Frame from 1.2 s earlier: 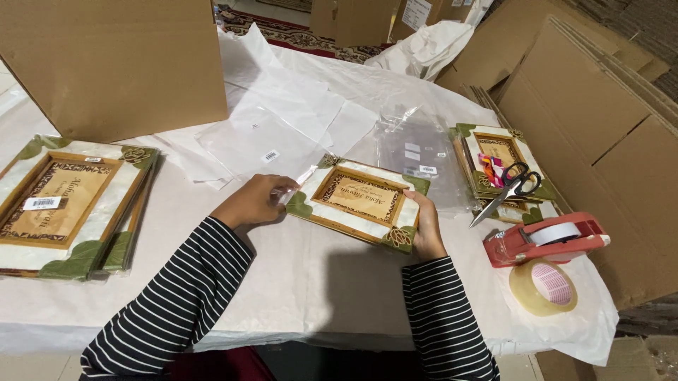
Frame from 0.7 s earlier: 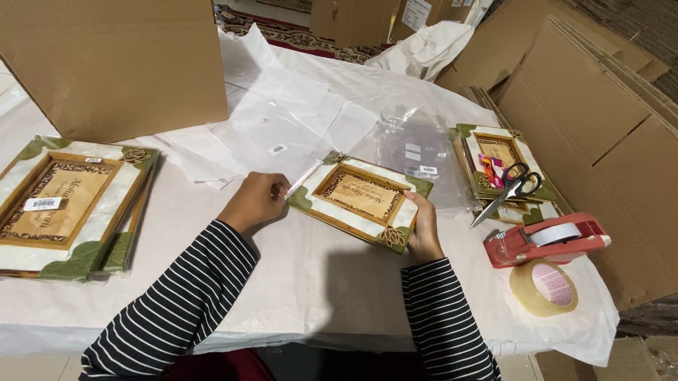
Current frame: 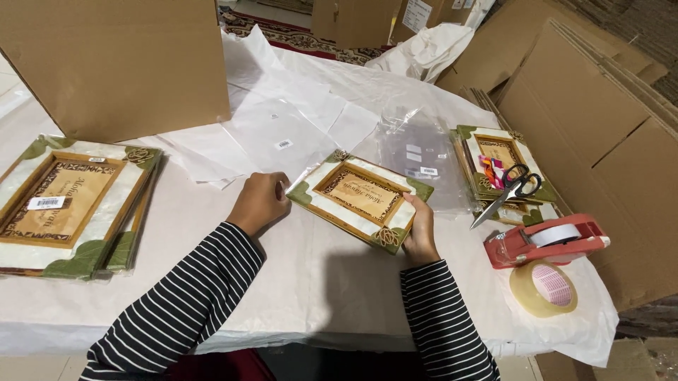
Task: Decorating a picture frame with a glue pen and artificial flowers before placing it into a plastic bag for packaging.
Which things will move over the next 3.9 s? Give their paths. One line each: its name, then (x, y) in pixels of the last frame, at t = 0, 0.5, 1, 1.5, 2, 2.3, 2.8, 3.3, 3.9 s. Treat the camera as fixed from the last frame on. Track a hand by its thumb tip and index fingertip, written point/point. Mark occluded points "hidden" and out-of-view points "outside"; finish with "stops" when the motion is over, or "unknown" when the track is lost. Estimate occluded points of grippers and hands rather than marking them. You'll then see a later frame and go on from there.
left hand: (282, 199)/(288, 189) (282, 188)/(284, 183) (286, 187)/(286, 177) (287, 189)/(291, 181) (292, 187)/(295, 172) (294, 181)/(295, 166) (292, 174)/(291, 158) (293, 173)/(287, 156) (301, 172)/(290, 153)

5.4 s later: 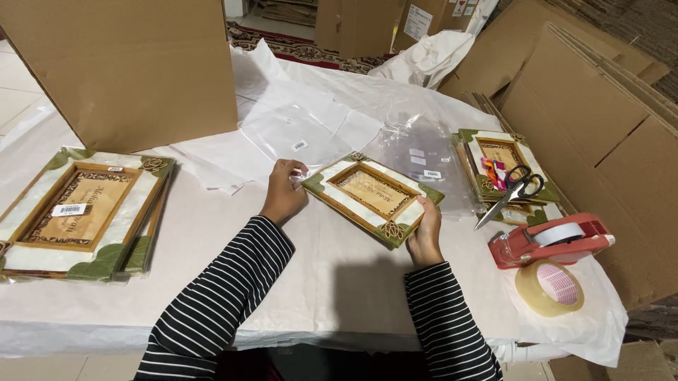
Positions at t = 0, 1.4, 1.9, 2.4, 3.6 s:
left hand: (298, 188)/(306, 172) (291, 185)/(296, 181) (288, 185)/(288, 177) (295, 184)/(290, 174) (298, 182)/(297, 176)

